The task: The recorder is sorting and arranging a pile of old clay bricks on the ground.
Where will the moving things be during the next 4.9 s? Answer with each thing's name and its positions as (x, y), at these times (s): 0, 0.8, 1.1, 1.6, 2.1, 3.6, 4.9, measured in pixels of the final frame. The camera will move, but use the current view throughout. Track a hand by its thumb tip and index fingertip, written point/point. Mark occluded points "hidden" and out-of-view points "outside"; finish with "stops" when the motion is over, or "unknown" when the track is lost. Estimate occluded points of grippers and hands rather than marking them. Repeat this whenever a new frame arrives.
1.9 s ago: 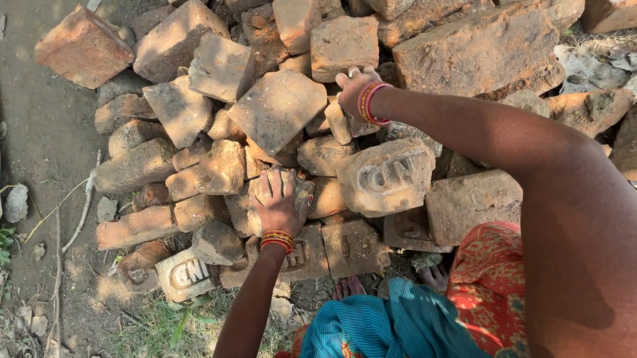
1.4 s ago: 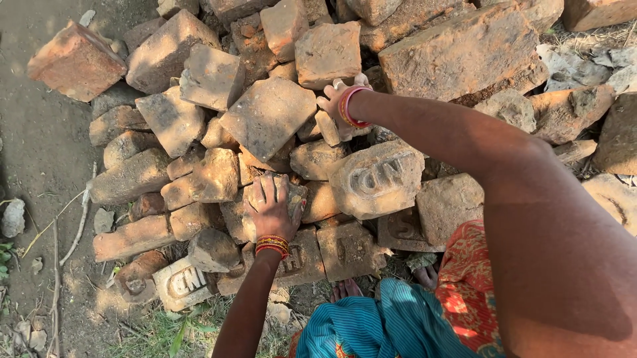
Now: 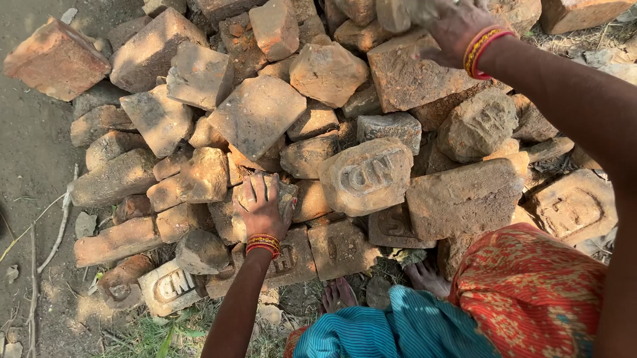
grey-brown broken brick: (403, 12) (418, 11) stops
square orange half brick: (328, 72) (316, 74) (326, 48) (326, 50) (335, 41) stops
wide flat tan brick: (257, 115) (257, 115) (257, 115) (257, 115) (255, 120) (271, 101) (270, 112)
rough tan brick chunk: (478, 123) (478, 123) (478, 123) (478, 123) (478, 123) (478, 123) (504, 129)
left hand: (292, 203)/(271, 175) (296, 206)/(275, 177) (295, 203)/(275, 173) (298, 202)/(276, 173) (294, 198)/(264, 169) (288, 190)/(252, 169) (284, 201)/(276, 167)
right hand: (411, 60)/(410, 12) (330, 89)/(331, 55) (329, 59)/(336, 39) (348, 65)/(344, 39) (243, 122)/(241, 85) (316, 130)/(281, 119) (474, 145)/(454, 100)

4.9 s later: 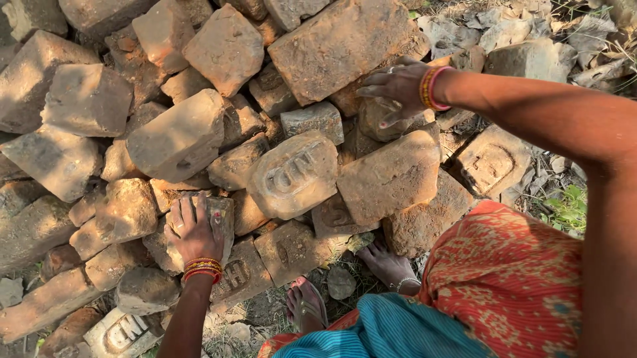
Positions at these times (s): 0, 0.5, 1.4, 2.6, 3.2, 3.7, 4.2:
rough tan brick chunk: (392, 114) (419, 97) (405, 100) (388, 98) stops
greenish-grey half brick: (527, 62) (527, 62) (527, 62) (527, 62) (525, 65) (545, 25) (467, 15)
left hand: (218, 226)/(200, 194) (216, 222)/(200, 195) (215, 217)/(197, 199) (219, 220)/(203, 196) (222, 219)/(208, 195) stops
right hand: (383, 130)/(356, 91) (400, 105)/(398, 67) (404, 116)/(397, 86) (516, 85)/(553, 16) (506, 92)/(570, 26) (535, 46)/outside (481, 51)/(493, 7)

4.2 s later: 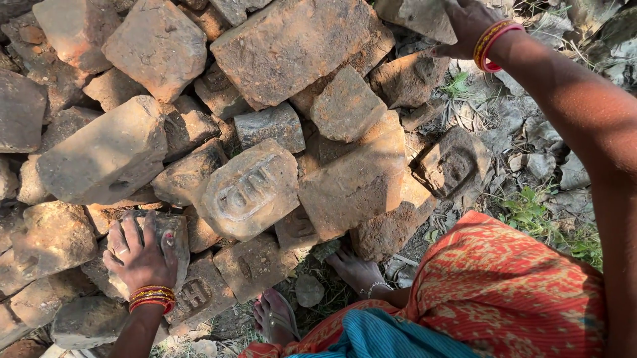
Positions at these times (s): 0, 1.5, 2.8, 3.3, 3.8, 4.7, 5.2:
rough tan brick chunk: (347, 104) (347, 104) (347, 104) (347, 104) (331, 103) (397, 19) (373, 78)
greenish-grey half brick: (418, 14) (410, 3) stops
left hand: (169, 235)/(149, 212) (147, 231)/(126, 216) (168, 226)/(147, 216) (173, 228)/(150, 211) (174, 227)/(152, 208) (173, 224)/(152, 205) (171, 229)/(150, 209)
right hand: (433, 49)/(443, 4) (414, 165)/(435, 114) (376, 227)/(310, 187) (395, 211)/(326, 190) (326, 145)/(312, 62) (406, 43)/outside (294, 177)/(251, 130)

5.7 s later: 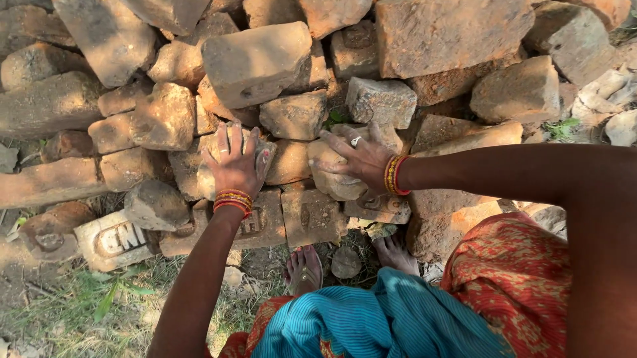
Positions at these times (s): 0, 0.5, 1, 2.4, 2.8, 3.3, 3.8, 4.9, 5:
wide flat tan brick: (257, 63) (257, 63) (257, 63) (257, 63) (257, 63) (257, 63) (275, 53) (245, 75) (245, 78)
broken brick stamped IND: (348, 164) (350, 160) (346, 177) (351, 183) stops
small grey brick piece: (381, 102) (381, 102) (381, 102) (384, 95) (386, 94) (390, 86) stops
left hand: (262, 155)/(253, 128) (264, 157)/(255, 129) (265, 153)/(250, 122) (266, 166)/(256, 128) (263, 159)/(253, 122) (279, 102)/(270, 36) (269, 88)/(266, 30) (234, 77)/(247, 67) (246, 78)/(222, 39)
right hand: (366, 195)/(311, 166) (368, 206)/(317, 173) (361, 223)/(310, 175) (385, 114)/(370, 76) (415, 128)/(387, 97) (399, 199)/(367, 172) (417, 171)/(409, 145) (424, 163)/(426, 143) (421, 163)/(421, 143)

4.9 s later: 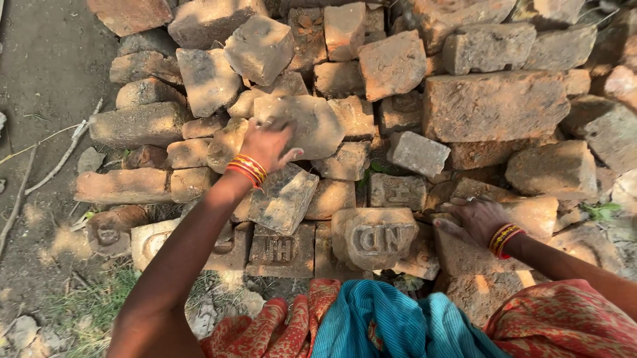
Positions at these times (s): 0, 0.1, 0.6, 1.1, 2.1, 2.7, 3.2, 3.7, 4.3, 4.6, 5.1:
square orange half brick: (392, 65) (392, 65) (392, 65) (392, 65) (392, 65) (392, 65) (392, 65) (392, 65) (392, 65) (399, 54) (396, 43)
small reddish brick piece: (344, 31) (344, 31) (344, 31) (344, 31) (344, 31) (350, 11) (358, 8) outside outside stops
left hand: (287, 125)/(297, 119) (295, 128)/(283, 95) (280, 55)/(234, 14) (282, 42)/(241, 22) (255, 57)/(260, 40) (373, 9)/outside (371, 18)/outside (338, 0)/outside (407, 49)/(397, 5) (409, 58)/(418, 13) (411, 71)/outside
right hand: (441, 226)/(444, 208) (438, 226)/(439, 206) (436, 225)/(439, 207) (439, 224)/(445, 206) (439, 214)/(443, 203) (445, 212)/(450, 202) stops

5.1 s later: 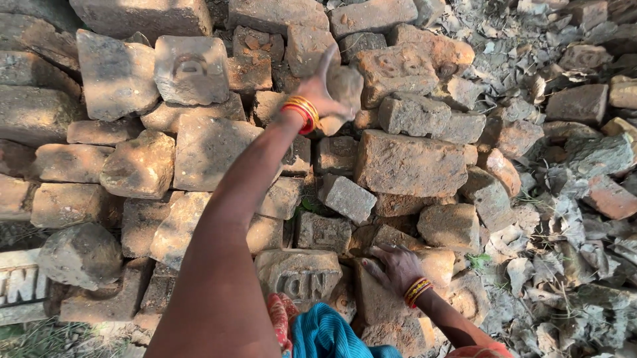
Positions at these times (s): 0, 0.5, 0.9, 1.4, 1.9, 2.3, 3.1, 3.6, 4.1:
square orange half brick: (338, 97) (287, 112) (286, 109) (293, 129) (287, 126) stops
large whole orange brick: (412, 164) (412, 164) (412, 164) (412, 164) (412, 164) (410, 168) (424, 183) (425, 186) (327, 219)
left hand: (345, 124)/(336, 47) (309, 116)/(311, 88) (300, 143)/(290, 73) (306, 156)/(328, 114) (386, 150)/(369, 120) (382, 168)/(366, 128) (381, 204)/(402, 158) (377, 202)/(416, 152) (284, 260)/(304, 220)
right hand: (365, 262)/(369, 252) (364, 263)/(367, 253) (364, 262)/(367, 253) (362, 263)/(365, 253) (359, 264)/(361, 253) (360, 267)/(360, 255) (425, 203)/(434, 155) (429, 215)/(437, 161) (345, 271)/(339, 225)

